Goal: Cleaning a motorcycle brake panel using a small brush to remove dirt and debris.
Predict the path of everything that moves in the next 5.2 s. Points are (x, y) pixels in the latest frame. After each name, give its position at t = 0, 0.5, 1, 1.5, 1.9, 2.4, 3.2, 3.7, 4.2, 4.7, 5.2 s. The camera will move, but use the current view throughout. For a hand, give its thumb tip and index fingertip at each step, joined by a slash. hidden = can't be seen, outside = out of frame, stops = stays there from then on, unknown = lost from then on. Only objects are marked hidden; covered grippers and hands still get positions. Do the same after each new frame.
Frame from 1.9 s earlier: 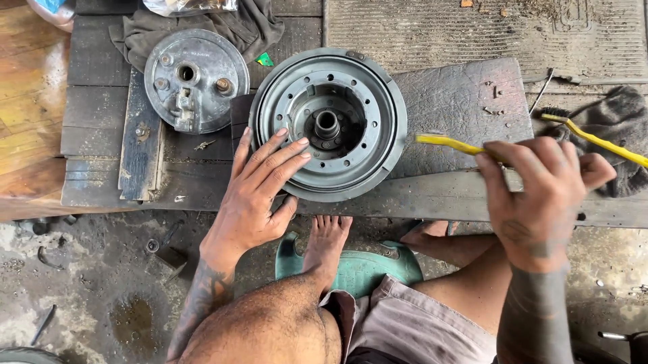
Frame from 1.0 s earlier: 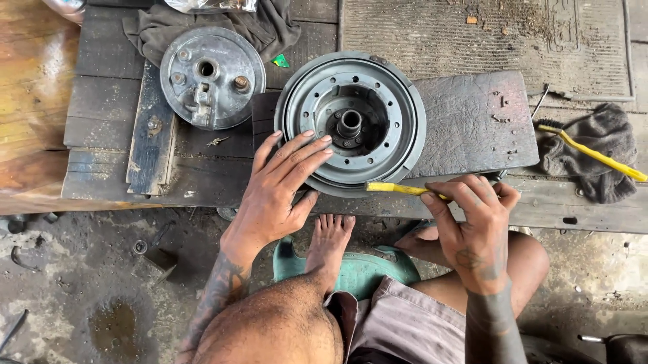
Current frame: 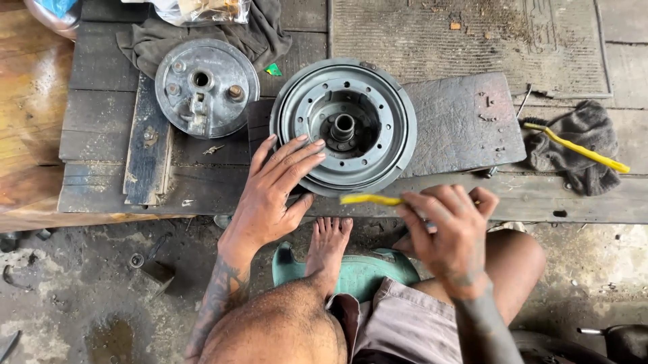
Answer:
small yellow-handled brush: (405, 202) (438, 179) (445, 179) (458, 143) (429, 75) (425, 66) (446, 60) (406, 50) (350, 44) (305, 54) (431, 74)
left hand: (316, 191)/(327, 154) (308, 200)/(304, 160) (366, 207)/(362, 169) (355, 197)/(357, 173) (353, 198)/(355, 173) (352, 198)/(356, 176) (344, 196)/(348, 176) (341, 195)/(345, 175) (286, 192)/(273, 158) (268, 208)/(261, 177) (258, 205)/(253, 181)
right hand: (418, 200)/(419, 193) (437, 182)/(440, 175) (435, 177)/(437, 171) (455, 139)/(453, 146) (420, 72)/(423, 84) (413, 75)/(422, 79) (435, 72)/(439, 70) (397, 51)/(404, 49) (334, 47)/(336, 50) (297, 72)/(299, 75) (431, 72)/(436, 80)

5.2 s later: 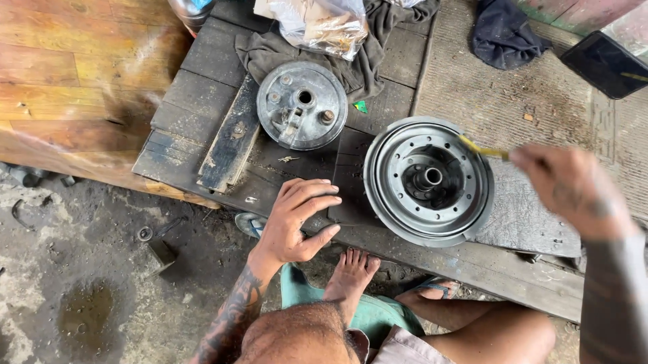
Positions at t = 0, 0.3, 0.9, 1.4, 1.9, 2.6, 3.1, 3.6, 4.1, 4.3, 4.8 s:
small yellow-handled brush: (516, 157) (501, 239) (511, 238) (463, 229) (468, 232) (498, 216) (448, 223) (453, 217) (459, 142) (468, 123) (516, 220)
left hand: (339, 226)/(340, 203) (374, 217)/(368, 170) (399, 241)/(376, 163) (396, 236)/(365, 161) (392, 232)/(369, 163) (393, 233)/(368, 162) (392, 232)/(367, 162) (392, 232)/(365, 160) (393, 231)/(350, 158) (394, 234)/(350, 162) (395, 233)/(347, 157)
right hand: (519, 156)/(518, 163) (514, 245)/(508, 230) (506, 244)/(499, 231) (459, 244)/(459, 219) (465, 239)/(456, 225) (489, 233)/(479, 222) (452, 231)/(442, 216) (449, 223)/(442, 212) (449, 148)/(447, 144) (462, 132)/(446, 126) (513, 231)/(508, 237)

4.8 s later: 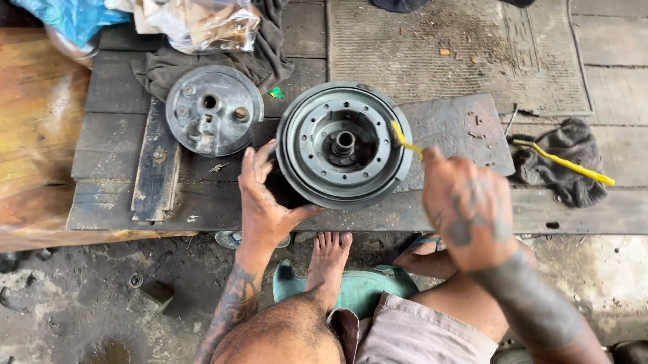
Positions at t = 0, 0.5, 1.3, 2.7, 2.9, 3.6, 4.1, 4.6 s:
small yellow-handled brush: (430, 158) (409, 113) (327, 79) (406, 92) (424, 165) (425, 171) (418, 151) (427, 143)
gray metal brake drum hub: (343, 145) (351, 144) (349, 140) (341, 144) (340, 146) (342, 157) (349, 164) (358, 168)
left hand: (325, 206)/(247, 147) (326, 206)/(254, 148) (320, 203)/(252, 151) (322, 202)/(255, 152) (320, 206)/(254, 153) (348, 233)/(305, 203) (327, 226)/(285, 136) (364, 251)/(310, 165)
right hand: (429, 169)/(430, 176) (408, 123)/(399, 110) (338, 69)/(312, 82) (400, 99)/(393, 93) (426, 168)/(431, 165) (431, 183)/(423, 166) (416, 150)/(411, 143) (420, 149)/(419, 141)

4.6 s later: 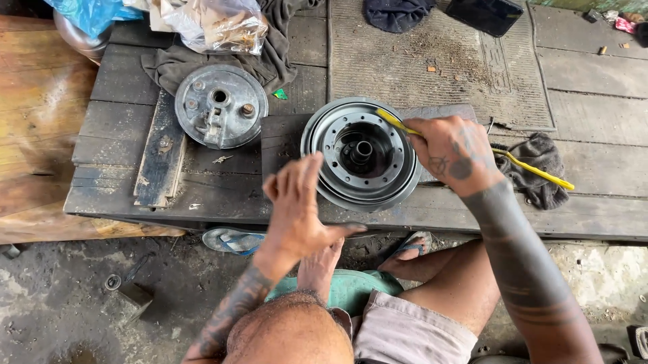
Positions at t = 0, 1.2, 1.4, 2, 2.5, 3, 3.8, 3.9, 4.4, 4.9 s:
small yellow-handled brush: (420, 136) (435, 161) (443, 185) (445, 189) (440, 183) (445, 168) (442, 167) (440, 190) (434, 216) (436, 216)
gray metal brake drum hub: (361, 154) (377, 156) (377, 157) (380, 158) (384, 160) (388, 160) stops
left hand: (363, 231)/(319, 149) (381, 223)/(348, 180) (377, 220)/(349, 187) (363, 212)/(331, 148) (385, 222)/(338, 149) (383, 215)/(333, 149) (393, 216)/(336, 148) (390, 216)/(336, 148) (392, 216)/(338, 154) (393, 223)/(341, 156)
right hand: (415, 141)/(413, 135) (427, 163)/(427, 159) (432, 185)/(431, 181) (437, 185)/(437, 177) (434, 180)/(434, 176) (439, 175)/(438, 168) (441, 176)/(437, 173) (441, 189)/(436, 186) (432, 203)/(434, 204) (426, 203)/(431, 207)

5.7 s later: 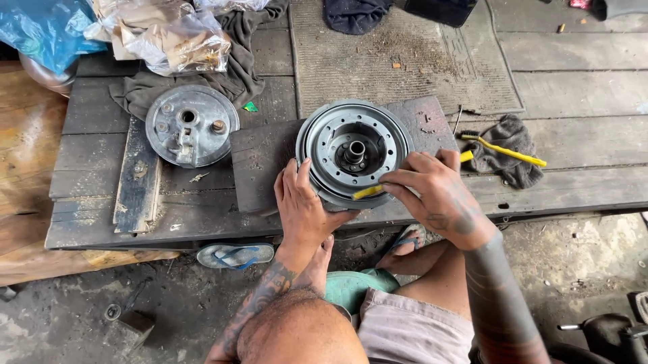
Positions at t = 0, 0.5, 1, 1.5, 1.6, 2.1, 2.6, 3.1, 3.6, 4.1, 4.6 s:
small yellow-handled brush: (413, 176) (425, 163) (436, 145) (429, 135) (438, 103) (429, 99) (344, 87) (462, 169) (367, 70) (323, 98) (365, 74)
left hand: (362, 213)/(306, 160) (363, 215)/(307, 162) (360, 211)/(307, 162) (362, 211)/(307, 162) (362, 211)/(307, 162) (360, 210)/(307, 162) (356, 208)/(303, 161) (358, 209)/(306, 166) (350, 206)/(298, 160) stops
right hand: (387, 185)/(386, 180) (397, 172)/(400, 173) (405, 161)/(407, 158) (407, 157)/(406, 149) (410, 131)/(411, 127) (397, 106)/(406, 108) (330, 113)/(336, 105) (426, 141)/(436, 150) (343, 99)/(349, 92) (318, 134)/(314, 124) (341, 102)/(351, 102)

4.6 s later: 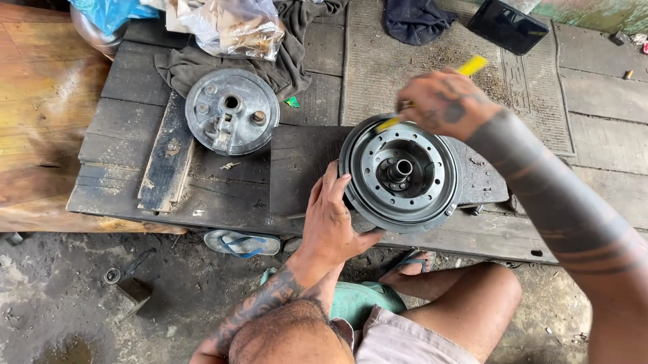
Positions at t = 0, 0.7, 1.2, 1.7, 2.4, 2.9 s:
small yellow-handled brush: (429, 95) (442, 237) (406, 117) (573, 216) (447, 261) (487, 244)
gray metal brake drum hub: (400, 173) (403, 175) (400, 175) (401, 175) (414, 183) (412, 178)
left hand: (387, 229)/(347, 179) (391, 232)/(349, 185) (393, 235)/(346, 180) (387, 240)/(346, 177) (397, 197)/(364, 137) (394, 191)/(361, 135)
right hand: (397, 119)/(406, 121) (392, 260)/(409, 241) (405, 131)/(413, 139) (567, 221)/(582, 239) (444, 259)/(446, 251) (473, 227)/(467, 225)

